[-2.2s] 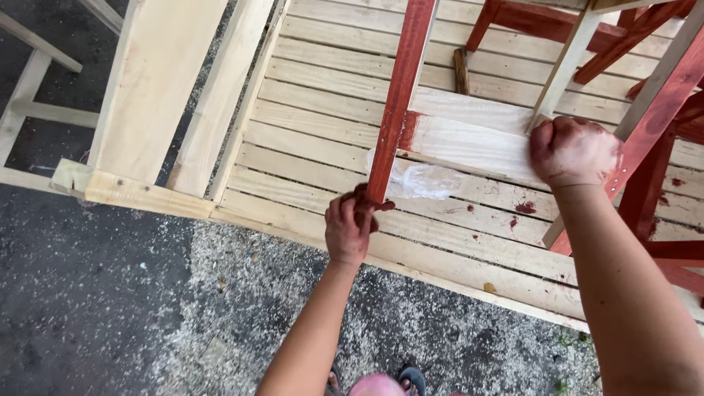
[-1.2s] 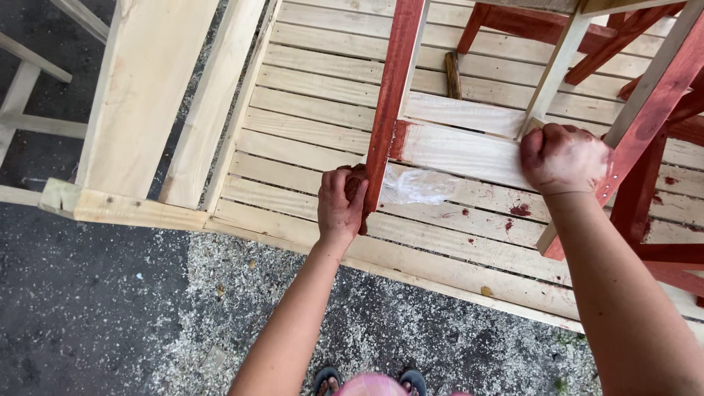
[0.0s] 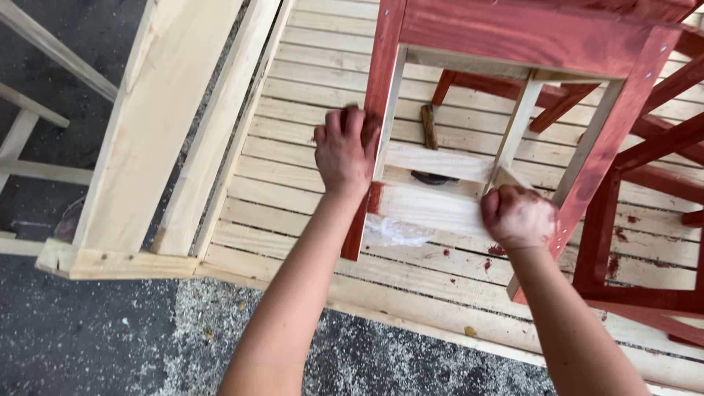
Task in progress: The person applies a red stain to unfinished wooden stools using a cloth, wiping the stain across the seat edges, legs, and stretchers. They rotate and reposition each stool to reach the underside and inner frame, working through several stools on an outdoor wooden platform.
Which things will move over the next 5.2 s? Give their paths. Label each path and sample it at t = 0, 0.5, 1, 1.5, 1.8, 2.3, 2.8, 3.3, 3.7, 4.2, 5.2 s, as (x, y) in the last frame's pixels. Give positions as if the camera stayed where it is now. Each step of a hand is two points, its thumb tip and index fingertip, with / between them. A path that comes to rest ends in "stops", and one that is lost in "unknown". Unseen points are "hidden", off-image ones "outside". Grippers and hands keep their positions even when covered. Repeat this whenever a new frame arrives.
partly red-stained wooden stool: (484, 116) (489, 134) (486, 120) (483, 117) (482, 135) (482, 135) (483, 145) (476, 141) (464, 132) (462, 138) (459, 149)
red-stained cloth: (357, 121) outside (362, 132) (345, 241) (391, 281) (468, 287) (408, 211) (519, 231) (445, 218) (544, 248) (504, 237)
left hand: (378, 128)/(362, 110) outside (378, 141)/(363, 130) (358, 248)/(350, 239) (401, 271)/(387, 257) (464, 280)/(455, 248) (349, 153)/(374, 159) (339, 142)/(377, 172) (338, 146)/(383, 170) (345, 153)/(382, 173) (346, 155)/(368, 164)
right hand: (495, 191)/(501, 203) (489, 192)/(494, 206) (496, 185)/(501, 197) (485, 191)/(497, 179) (439, 264)/(439, 247) (467, 278)/(450, 252) (381, 218)/(402, 195) (487, 228)/(513, 217) (425, 214)/(457, 210) (523, 242)/(549, 229) (491, 226)/(514, 234)

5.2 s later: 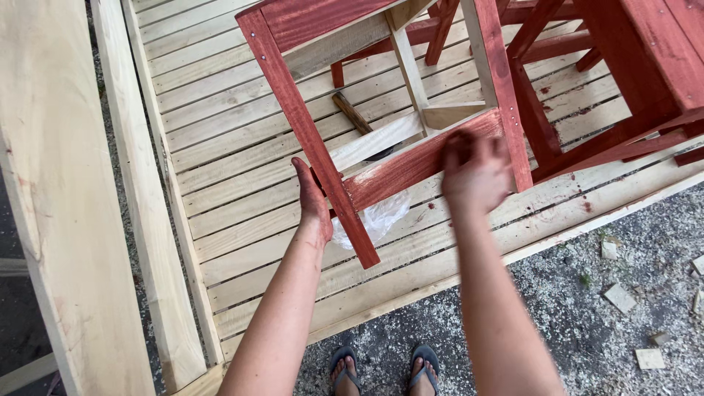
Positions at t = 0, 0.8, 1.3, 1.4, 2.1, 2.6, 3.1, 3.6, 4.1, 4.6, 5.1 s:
partly red-stained wooden stool: (385, 99) (379, 102) (373, 102) (377, 102) (382, 97) (382, 97) (383, 94) (388, 86) (395, 87) stops
red-stained cloth: (464, 150) (437, 172) (483, 148) (450, 168) (358, 201) (452, 142) (462, 134) (376, 169) (378, 178) (385, 198) (388, 192)
left hand: (292, 163)/(314, 162) (289, 159)/(313, 158) (289, 159)/(306, 157) (288, 159)/(310, 157) (287, 160)/(324, 159) (293, 161)/(325, 161) (292, 157)/(326, 159) (296, 151)/(334, 154) (300, 147)/(336, 148) (306, 144)/(345, 146) (308, 140)/(338, 138)
right hand: (449, 148)/(470, 142) (426, 176)/(441, 162) (466, 152)/(488, 137) (448, 165)/(464, 150) (352, 211)/(348, 188) (437, 153)/(445, 133) (451, 138)/(456, 120) (367, 177)/(371, 163) (362, 191)/(356, 169) (368, 209)/(360, 190) (370, 205)/(356, 184)

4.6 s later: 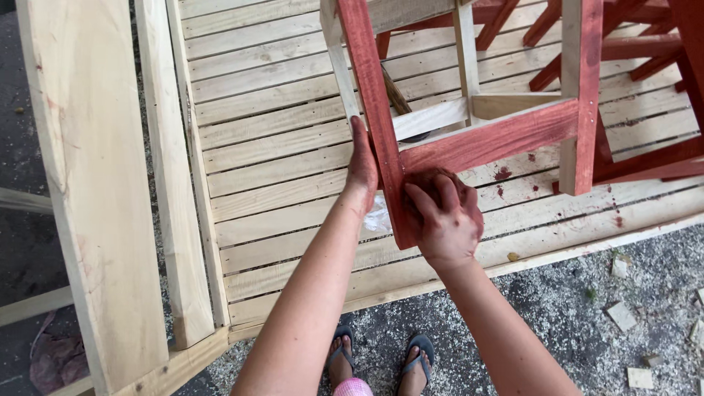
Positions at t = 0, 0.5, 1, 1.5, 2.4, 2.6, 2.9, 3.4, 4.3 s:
partly red-stained wooden stool: (462, 72) (461, 70) (461, 71) (464, 72) (459, 74) (456, 75) (449, 72) (424, 79) (426, 62)
red-stained cloth: (429, 189) (434, 184) (442, 178) (427, 151) (438, 156) (546, 125) (516, 129) (488, 134) (552, 126)
left hand: (351, 120)/(385, 128) (355, 116)/(379, 119) (357, 118)/(379, 122) (356, 119)/(388, 127) (347, 122)/(378, 129) (344, 122)/(380, 130) (339, 126)/(372, 131) (321, 124)/(350, 131) (455, 171)/(440, 112)
right hand: (409, 198)/(405, 178) (412, 194)/(402, 170) (417, 200)/(413, 183) (405, 180)/(402, 154) (422, 157)/(426, 140) (530, 114)/(536, 108) (496, 123)/(509, 111) (465, 141)/(477, 119) (527, 135)/(544, 113)

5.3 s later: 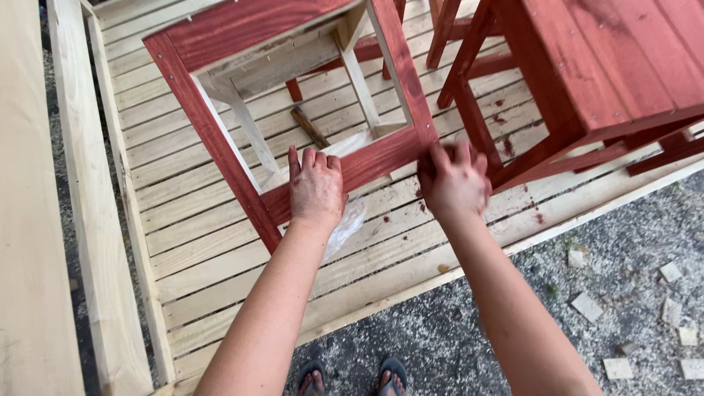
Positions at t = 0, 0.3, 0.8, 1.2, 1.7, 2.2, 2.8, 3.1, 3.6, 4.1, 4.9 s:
red-stained cloth: (442, 168) (459, 134) (454, 185) (442, 154) (410, 165) (420, 172) (338, 181) (441, 155) (317, 179) (290, 131) (309, 73)
left hand: (344, 196)/(329, 162) (347, 196)/(332, 162) (346, 200)/(330, 163) (346, 196)/(328, 160) (348, 197)/(333, 160) (355, 197)/(341, 153) (194, 189)/(168, 162) (202, 200)/(182, 174) (288, 197)/(278, 157) (276, 135)/(261, 107) (286, 86)/(282, 84)
right hand: (426, 175)/(431, 153) (452, 122)/(458, 106) (447, 192)/(453, 171) (434, 156)/(446, 139) (391, 176)/(401, 160) (407, 168)/(422, 159) (323, 183)/(323, 169) (437, 153)/(451, 135) (341, 166)/(338, 134) (313, 115)/(332, 106) (345, 16)/(333, 24)

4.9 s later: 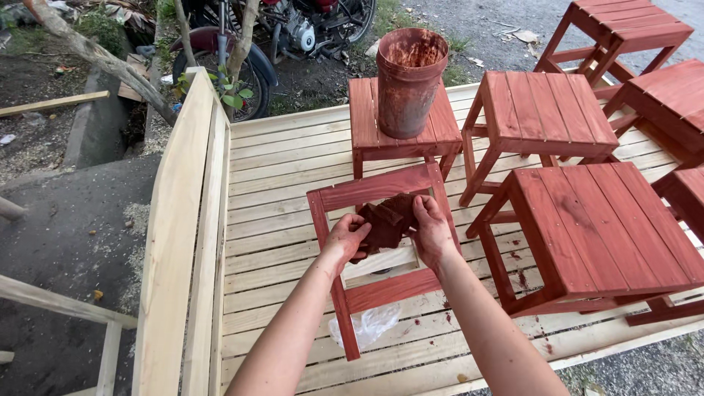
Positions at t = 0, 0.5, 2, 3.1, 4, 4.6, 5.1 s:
partly red-stained wooden stool: (385, 242) (385, 242) (385, 242) (385, 242) (387, 257) stops
red-stained cloth: (387, 221) (379, 250) (423, 228) (410, 229) (406, 234) (413, 235) (425, 230)
left hand: (370, 225)/(365, 220) (366, 228)/(368, 223) (291, 206)/(304, 228) (405, 252)/(402, 223) (307, 229)/(301, 208) (298, 219)/(309, 228) (300, 213)/(315, 229)
right hand: (417, 198)/(409, 199) (397, 230)/(386, 224) (433, 204)/(426, 198) (424, 222)/(414, 217) (432, 208)/(421, 199) (436, 213)/(425, 206) (441, 223)/(433, 216)

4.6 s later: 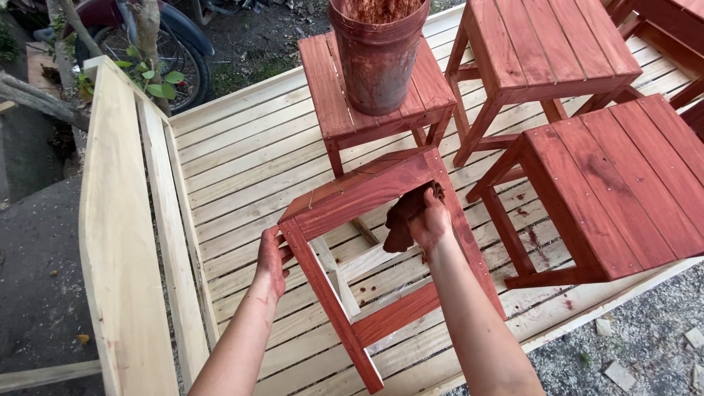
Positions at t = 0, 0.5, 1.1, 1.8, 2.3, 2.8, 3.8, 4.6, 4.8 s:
partly red-stained wooden stool: (387, 259) (389, 258) (387, 256) (390, 257) (391, 250) (396, 240) (398, 241) (393, 247) (392, 249)
red-stained cloth: (409, 216) (423, 211) (412, 216) (415, 202) (396, 221) (331, 249) (339, 251) (334, 264) (319, 252)
left hand: (273, 229)/(290, 231) (273, 222)/(296, 230) (276, 221)/(295, 226) (279, 221)/(293, 224) (278, 220)/(293, 229) (276, 219)/(293, 229) (288, 214)/(302, 216) (277, 224)/(294, 221) (269, 227)/(290, 224)
right hand: (431, 187)/(417, 180) (440, 202)/(429, 193) (429, 196)/(425, 184) (424, 185)/(424, 173) (398, 207)/(402, 192) (336, 241)/(330, 232) (341, 236)/(332, 229) (320, 240)/(314, 238) (315, 246)/(311, 239)

